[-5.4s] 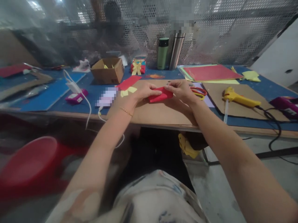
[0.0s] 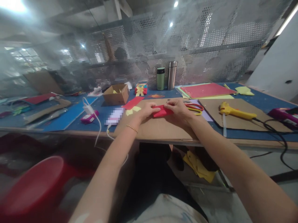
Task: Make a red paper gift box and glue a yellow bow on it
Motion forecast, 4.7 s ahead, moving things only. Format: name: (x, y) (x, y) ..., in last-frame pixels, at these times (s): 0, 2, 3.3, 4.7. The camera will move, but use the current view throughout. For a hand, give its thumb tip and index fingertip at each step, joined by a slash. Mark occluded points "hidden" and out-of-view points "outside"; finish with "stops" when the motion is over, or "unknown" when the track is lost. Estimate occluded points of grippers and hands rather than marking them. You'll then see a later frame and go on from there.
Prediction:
left hand: (161, 110)/(154, 110) (159, 107)/(159, 103) unknown
right hand: (162, 105)/(166, 110) (166, 102)/(164, 102) (161, 104)/(159, 104) (163, 105)/(161, 100)

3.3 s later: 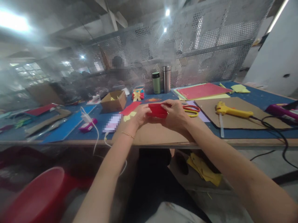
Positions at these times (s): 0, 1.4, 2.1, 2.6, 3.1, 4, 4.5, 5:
red paper strip: (131, 108) (131, 108) (131, 108) (131, 108) (137, 104) (160, 123) (159, 128) (157, 126)
yellow-handled scissors: (190, 112) (190, 112) (182, 110) (184, 109) stops
right hand: (157, 109)/(156, 108) (159, 109)/(157, 104) (184, 106)/(184, 107) unknown

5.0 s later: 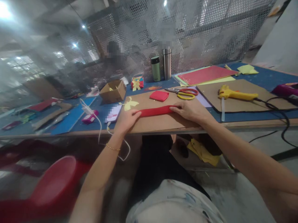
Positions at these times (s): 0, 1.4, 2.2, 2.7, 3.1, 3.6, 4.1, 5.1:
red paper strip: (155, 111) (155, 115) (154, 106) (156, 103) (156, 103) (157, 104) (150, 110) (151, 110)
left hand: (140, 113)/(140, 116) (141, 118)/(139, 117) (159, 106)/(160, 105) (159, 102)/(161, 106) (159, 102)/(161, 106) (159, 101)/(161, 107) (162, 102)/(164, 108) (142, 110)/(142, 116)
right hand: (170, 109)/(174, 114) (169, 113)/(173, 112) (162, 106)/(163, 103) (164, 101)/(169, 105) (165, 102)/(167, 104) (166, 100)/(169, 104) (163, 105)/(163, 106) (167, 102)/(168, 106)

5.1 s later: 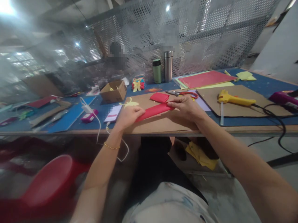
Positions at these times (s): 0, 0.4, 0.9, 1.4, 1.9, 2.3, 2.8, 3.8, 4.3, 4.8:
red paper strip: (153, 111) (152, 111) (152, 111) (158, 110) (158, 116) (160, 115) (156, 116) (155, 116) (155, 117) (159, 116)
left hand: (143, 111)/(142, 117) (139, 111)/(141, 115) (140, 111)/(142, 115) (141, 109)/(143, 112) (142, 119)/(143, 122) (151, 119)/(150, 118) (145, 117)/(152, 113) (139, 118)/(144, 118) (141, 119)/(146, 119) (150, 121)/(162, 115)
right hand: (167, 104)/(168, 108) (167, 104)/(169, 108) (167, 104)/(170, 108) (172, 108)/(172, 112) (173, 116)/(172, 119) (175, 118)/(178, 122) (165, 116)/(162, 116) (171, 118)/(172, 122) stops

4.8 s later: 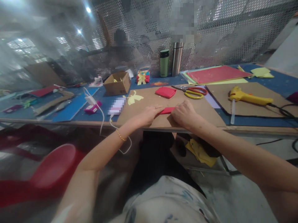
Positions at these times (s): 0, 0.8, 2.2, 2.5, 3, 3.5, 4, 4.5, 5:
red paper strip: (164, 111) (168, 110) (159, 112) (157, 112) (160, 111) (165, 111) (163, 103) stops
left hand: (154, 115)/(167, 109) (151, 116)/(165, 111) (165, 116)/(158, 110) (155, 117)/(145, 112) (155, 112)/(154, 106) (147, 108)/(147, 109) (149, 105)/(146, 104) (151, 102)/(148, 104) (150, 103)/(148, 106)
right hand: (176, 114)/(177, 118) (189, 105)/(185, 105) (165, 120)/(163, 113) (164, 120)/(163, 113) (164, 119)/(163, 113) (181, 99)/(177, 99) (182, 98)/(183, 101) (184, 97)/(188, 105) (185, 98)/(188, 106)

